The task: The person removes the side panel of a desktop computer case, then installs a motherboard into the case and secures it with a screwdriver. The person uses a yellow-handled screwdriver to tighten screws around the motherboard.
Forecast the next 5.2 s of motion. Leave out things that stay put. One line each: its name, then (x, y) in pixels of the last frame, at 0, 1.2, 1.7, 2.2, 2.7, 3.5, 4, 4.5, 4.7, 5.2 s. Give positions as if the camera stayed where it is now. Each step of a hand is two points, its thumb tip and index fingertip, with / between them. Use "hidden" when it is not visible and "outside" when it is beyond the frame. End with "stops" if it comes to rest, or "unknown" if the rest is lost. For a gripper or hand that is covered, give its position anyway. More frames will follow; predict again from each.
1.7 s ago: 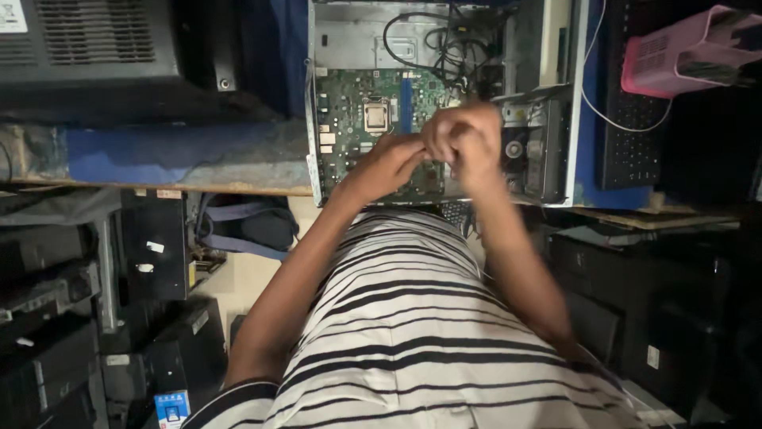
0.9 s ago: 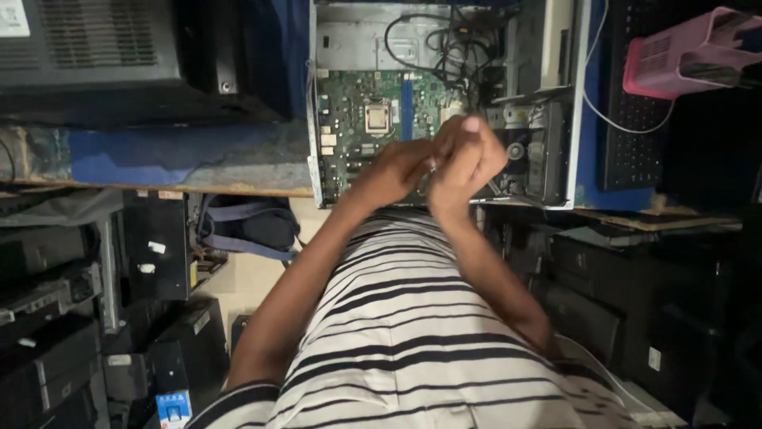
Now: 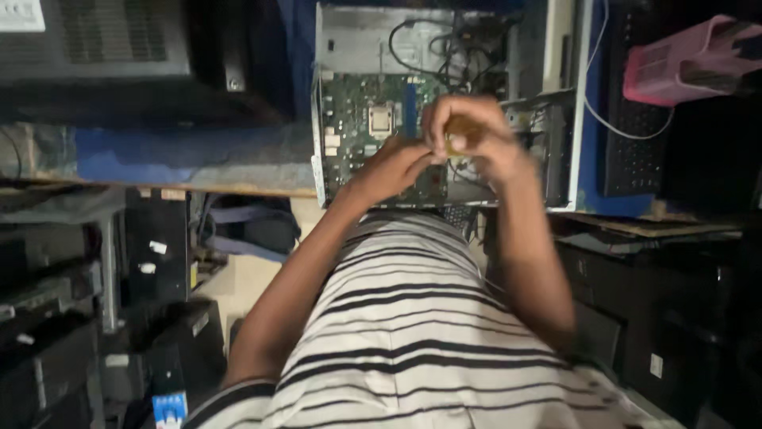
yellow-handled screwdriver: (460, 135) (442, 159) (443, 150) (451, 132) (442, 155) (457, 166) (465, 180) (501, 160) (549, 158) (543, 155)
left hand: (434, 160)/(443, 155) (433, 163)/(436, 150) (427, 158)/(433, 141) (427, 158)/(430, 156) (438, 158)/(449, 147) unknown
right hand: (457, 128)/(453, 145) (471, 134)/(456, 154) (432, 147)/(436, 163) (449, 151)/(441, 153) (480, 123)/(459, 136) (448, 139)/(446, 148) (458, 162)/(457, 171) (618, 166)/(589, 176) outside/(739, 194) outside/(725, 196)

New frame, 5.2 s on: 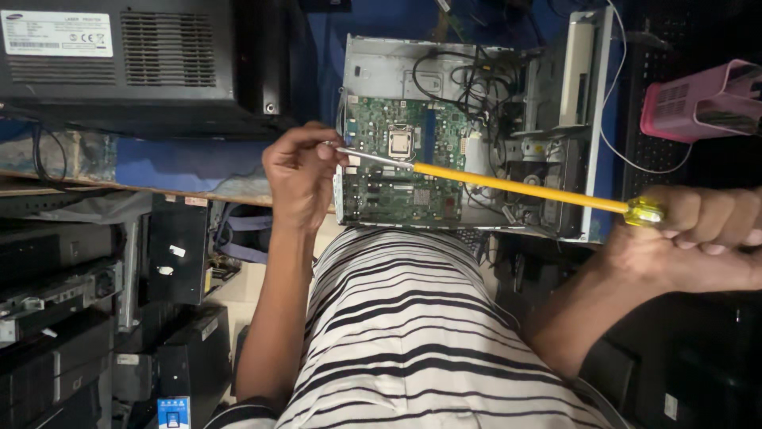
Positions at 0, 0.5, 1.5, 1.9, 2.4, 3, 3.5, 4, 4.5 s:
yellow-handled screwdriver: (562, 195) (564, 196) (509, 195) (436, 183) (423, 180) (367, 170) (348, 154) (341, 179) (332, 185)
left hand: (331, 147)/(329, 137) (342, 149)/(344, 140) (322, 175)/(322, 170) (316, 189)/(315, 184) (309, 191)/(308, 186) (354, 191)/(355, 179) (349, 183)/(355, 172) (349, 184)/(342, 174) (351, 182)/(345, 170)
right hand: outside/(740, 247) outside/(743, 246) (658, 195)/(632, 208) (513, 169)/(500, 184) (485, 160)/(479, 177) (346, 165)/(360, 178) (315, 160)/(328, 162) (335, 194)/(341, 166) (378, 188)/(332, 169)

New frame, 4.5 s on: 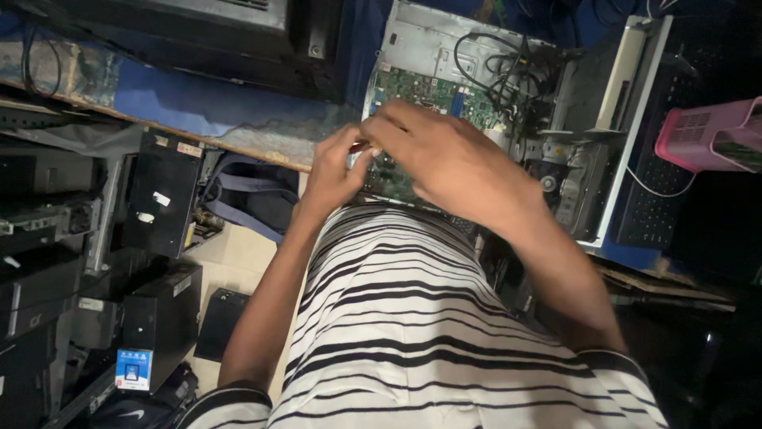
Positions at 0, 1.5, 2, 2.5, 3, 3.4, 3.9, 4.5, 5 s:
yellow-handled screwdriver: (367, 144) hidden (375, 129) (365, 134) hidden hidden hidden hidden (363, 109)
right hand: (412, 156)/(372, 126) (354, 126)/(375, 149) (370, 116)/(370, 132) (353, 98)/(353, 116) (350, 95)/(348, 120) (346, 99)/(353, 127) (357, 113)/(375, 130) (346, 103)/(356, 128) (361, 123)/(370, 132)

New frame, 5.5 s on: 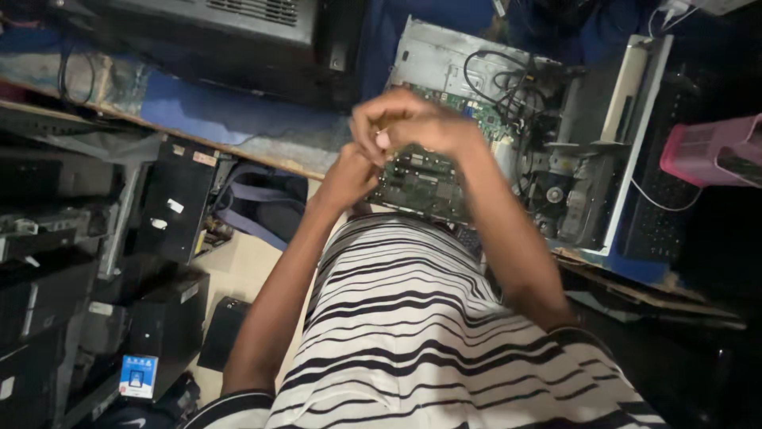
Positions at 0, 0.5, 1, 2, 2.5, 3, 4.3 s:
yellow-handled screwdriver: (383, 126) (372, 129) (400, 140) (458, 161) (556, 249) (566, 237) (574, 243)
left hand: (372, 172)/(381, 163) (376, 168)/(388, 153) (381, 165)/(382, 156) outside unknown
right hand: (379, 140)/(387, 151) (375, 133)/(367, 144) (383, 108)/(382, 128) (525, 164)/(498, 172) (663, 289)/(619, 296) (691, 281)/(644, 283) outside/(733, 300)

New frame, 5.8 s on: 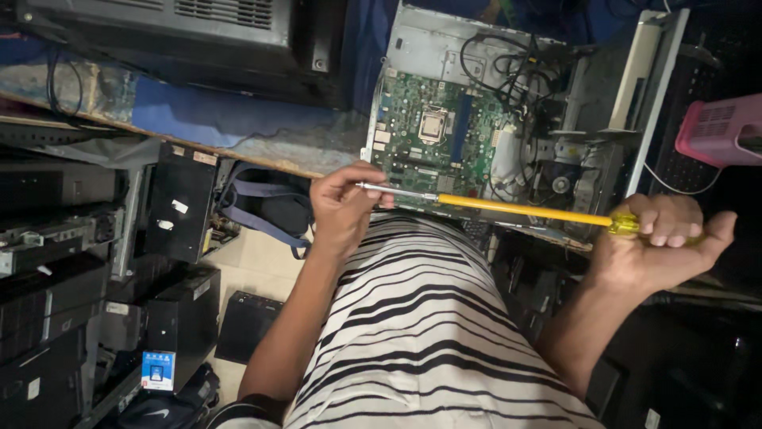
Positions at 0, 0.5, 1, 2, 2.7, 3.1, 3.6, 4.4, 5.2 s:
yellow-handled screwdriver: (548, 213) (503, 210) (496, 204) (470, 194) (547, 235) (549, 233) (565, 232) (556, 225) (556, 201)
small silver screw: (358, 185) hidden hidden hidden hidden (391, 182) (383, 179) (370, 179) (368, 173)
left hand: (377, 189)/(378, 176) (333, 181)/(333, 176) (332, 183)/(332, 178) (333, 190)/(331, 185) (384, 182)/(389, 170) (387, 188)/(388, 173) (379, 182)/(381, 174) (373, 183)/(373, 174) (373, 174)/(371, 167)
right hand: (736, 219)/(690, 248) (648, 214)/(610, 232) (629, 207)/(593, 227) (566, 188)/(542, 206) (727, 277)/(672, 284) (729, 267)/(677, 276) outside/(714, 282) (754, 260)/(703, 268) (749, 213)/(687, 237)

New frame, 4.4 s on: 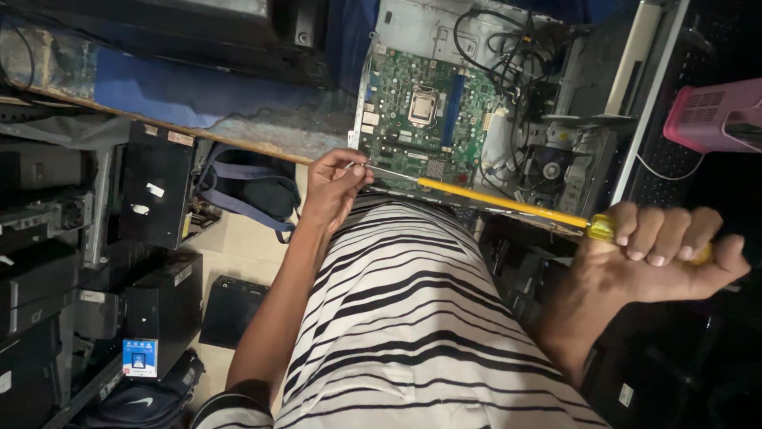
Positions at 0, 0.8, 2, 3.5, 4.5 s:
yellow-handled screwdriver: (545, 212) (546, 187) (491, 182) (391, 170) hidden
left hand: (360, 169)/(359, 160) (359, 160)/(357, 152) (342, 187)/(344, 180) (363, 180)/(364, 164) (371, 173)/(370, 155)
right hand: (738, 247)/(689, 255) (735, 199)/(674, 223) (628, 199)/(587, 210) (444, 176)/(426, 174) (380, 166)/(385, 173)

